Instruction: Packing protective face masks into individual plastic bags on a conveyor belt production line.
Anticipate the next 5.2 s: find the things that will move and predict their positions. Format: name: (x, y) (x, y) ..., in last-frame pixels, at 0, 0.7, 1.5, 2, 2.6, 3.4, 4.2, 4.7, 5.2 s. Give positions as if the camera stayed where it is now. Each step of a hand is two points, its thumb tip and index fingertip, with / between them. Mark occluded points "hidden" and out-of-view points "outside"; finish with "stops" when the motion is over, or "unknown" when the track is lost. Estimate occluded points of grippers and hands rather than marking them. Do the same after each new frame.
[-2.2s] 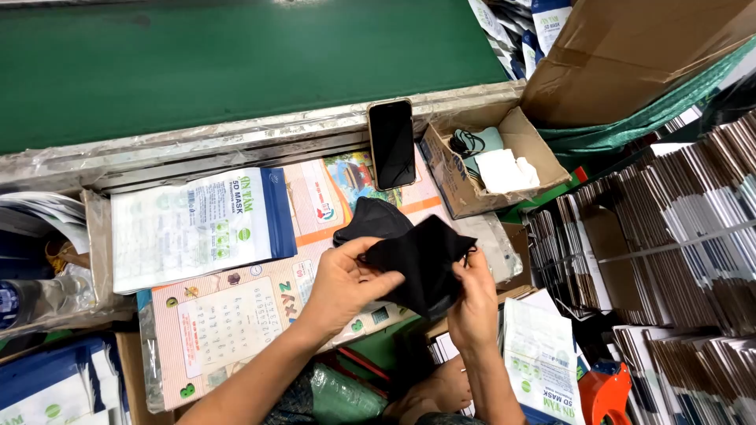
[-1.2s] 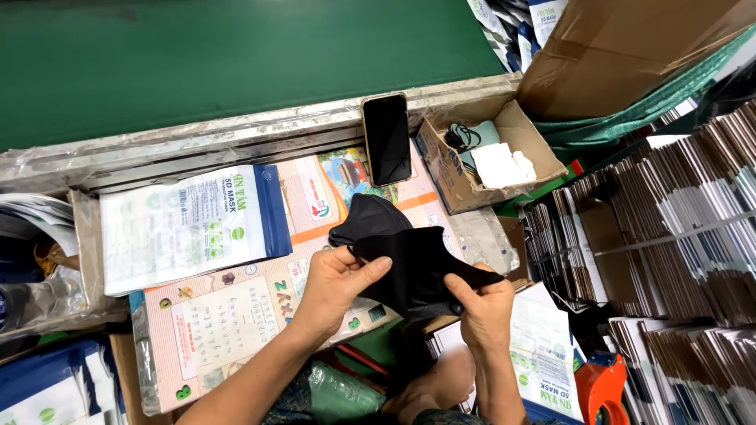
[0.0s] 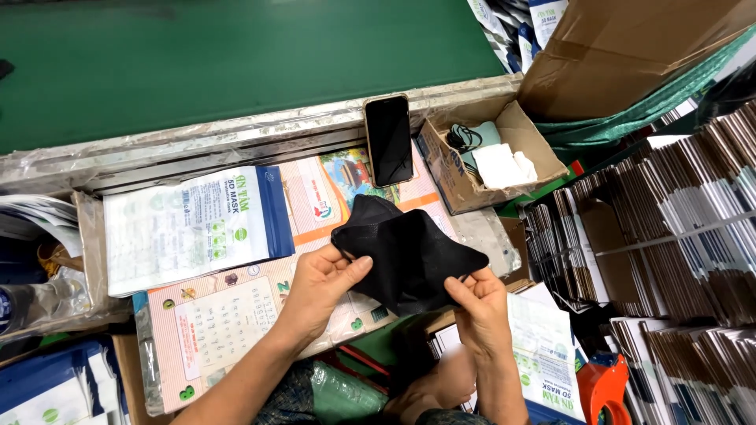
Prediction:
single black face mask: (410, 260) (417, 257) (388, 237) (388, 237) (388, 237) (388, 237) (388, 237) (383, 238) (380, 233)
stack of black face masks: (371, 214) (371, 214) (371, 214) (371, 214) (371, 214) (371, 214) (371, 214) (384, 249) (375, 240)
left hand: (366, 263)/(372, 258) (389, 284)/(386, 235) (383, 294)/(399, 273) (404, 317)/(387, 301) (382, 299)/(383, 299) (374, 298)/(409, 277) (376, 302)/(406, 268) (362, 285)/(368, 237) (361, 286)/(358, 245)
right hand: (450, 281)/(451, 258) (438, 273)/(440, 255) (414, 326)/(440, 297) (399, 331)/(422, 318) (396, 331)/(407, 318) (386, 329)/(390, 324) (387, 317)/(384, 310) (425, 225)/(439, 209) (382, 237)/(408, 216)

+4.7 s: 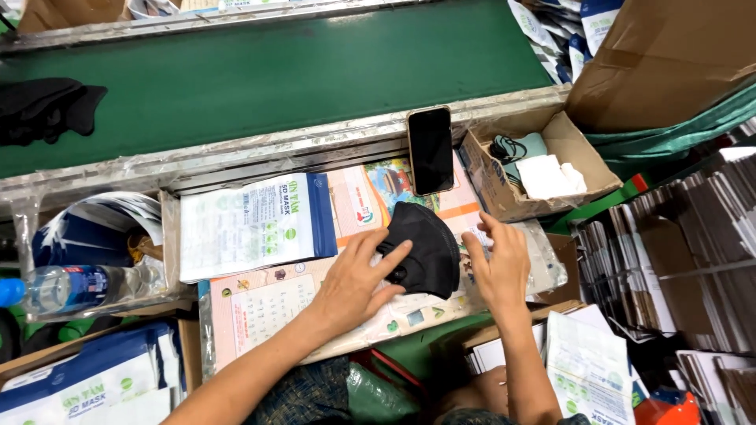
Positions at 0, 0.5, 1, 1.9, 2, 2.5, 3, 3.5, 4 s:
stack of black face masks: (421, 250) (419, 248) (422, 252) (437, 219) (436, 224) (430, 272) (423, 257) (440, 241) (455, 238)
white and blue mask bag: (256, 224) (256, 224) (256, 224) (256, 224) (256, 224) (256, 224) (256, 224) (320, 232) (383, 242)
left hand: (400, 291)/(407, 244) (400, 295)/(399, 255) (391, 302)/(394, 260) (425, 259)/(415, 239) (409, 257)/(405, 239) (410, 282)/(404, 252) (400, 249)/(404, 228) (376, 246)/(372, 241) (419, 230)/(410, 196)
right hand: (465, 238)/(480, 222) (423, 250)/(450, 231) (424, 255)/(439, 233) (438, 233)/(456, 209) (440, 239)/(475, 196) (420, 278)/(415, 240) (414, 269)/(413, 243) (424, 261)/(430, 243) (445, 249)/(450, 228)

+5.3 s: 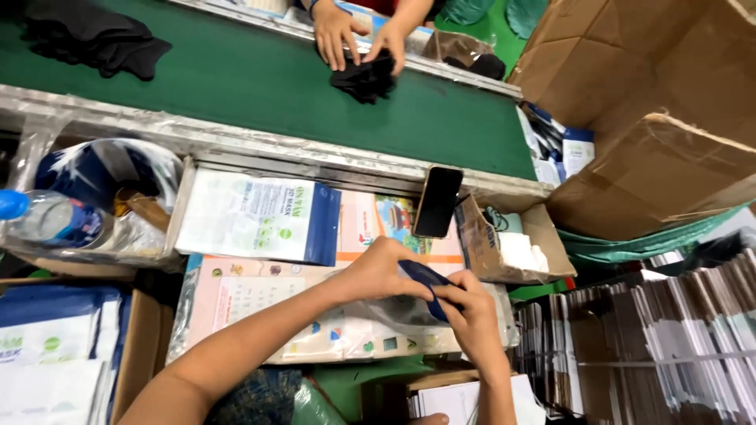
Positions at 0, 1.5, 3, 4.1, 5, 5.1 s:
white and blue mask bag: (402, 299) (371, 269) hidden hidden hidden hidden
stack of black face masks: (94, 38) (94, 38) (514, 333) (410, 301) (418, 279) (416, 279)
left hand: (428, 297)/(427, 276) (393, 232)/(388, 240) (364, 240)/(391, 232) (397, 316)/(404, 249) (322, 210)/(313, 209) (319, 208)/(314, 210)
right hand: (434, 299)/(435, 287) (420, 276)/(430, 281) (465, 287)/(468, 257) (396, 313)/(405, 270) (401, 295)/(414, 272) (402, 296)/(413, 274)

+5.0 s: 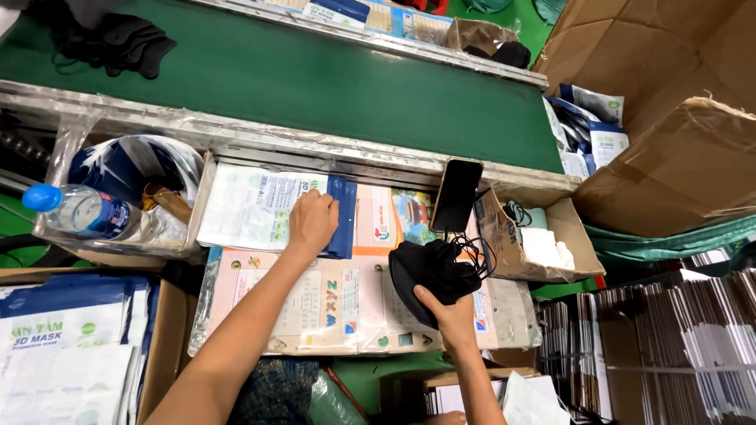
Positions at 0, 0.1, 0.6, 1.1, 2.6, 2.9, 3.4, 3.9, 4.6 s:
stack of black face masks: (433, 277) (432, 277) (445, 270) (465, 303) hidden hidden hidden hidden hidden
white and blue mask bag: (275, 211) (276, 213) (390, 242) (413, 301) (557, 131) (596, 137) stops
left hand: (337, 206)/(329, 205) (335, 204)/(330, 206) (426, 260)/(425, 215) (445, 312)/(456, 236) (392, 220)/(384, 165) (401, 248)/(447, 225) (419, 280)/(430, 276) (427, 307)/(429, 295) (425, 306)/(415, 311)
right hand: (417, 292)/(431, 269) (418, 294)/(429, 271) (440, 273)/(454, 257) (460, 315)/(458, 303) (563, 208)/(545, 203) (494, 255)/(487, 241) (427, 312)/(442, 301) (440, 354)/(433, 330) (438, 350)/(434, 333)

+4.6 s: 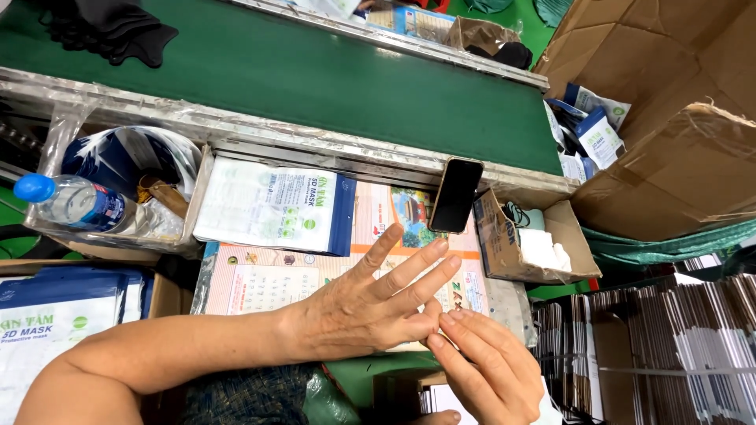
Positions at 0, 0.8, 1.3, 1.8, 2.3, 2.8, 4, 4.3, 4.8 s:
stack of black face masks: (109, 29) (109, 29) (109, 29) (212, 29) (389, 187) (510, 254) (423, 295) (436, 264) (450, 261)
white and blue mask bag: (275, 205) (275, 205) (275, 205) (275, 205) (275, 205) (275, 205) (275, 205) (272, 209) (366, 238)
left hand: (427, 303)/(418, 307) (402, 299)/(409, 289) (390, 272)/(399, 262) (279, 89)/(229, 30) (375, 217)/(383, 203) (397, 259)/(400, 248) (414, 312)/(416, 291) (356, 219)/(343, 212) (399, 252)/(401, 247)
right hand: (440, 347)/(437, 330) (425, 303)/(434, 298) (413, 282)/(420, 262) (409, 273)/(421, 244) (443, 244)/(470, 201) (498, 270)/(505, 257) (395, 299)/(408, 262) (409, 280)/(420, 262) (424, 269)/(428, 254)

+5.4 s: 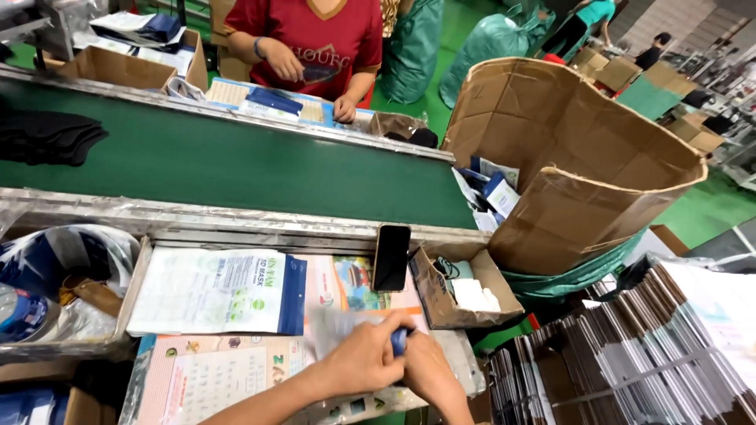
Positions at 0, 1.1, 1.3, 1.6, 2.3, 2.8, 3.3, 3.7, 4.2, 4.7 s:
white and blue mask bag: (352, 334) (366, 342) (355, 332) (336, 327) (444, 168) stops
left hand: (398, 356)/(406, 326) (393, 336)/(388, 332) (367, 308)/(368, 316) (339, 289)/(340, 309) (359, 305)/(371, 259) (391, 364)/(413, 321) (394, 376)/(426, 330) (393, 378)/(422, 328) (389, 379)/(418, 326) (390, 385)/(411, 325)
right hand: (397, 359)/(400, 351) (397, 339)/(405, 341) (396, 338)/(405, 338) (385, 339)/(392, 343) (435, 282)/(413, 281) (422, 348)/(391, 340) (394, 393)/(397, 350) (386, 405)/(392, 350) (401, 385)/(392, 354) (400, 397)/(390, 356)

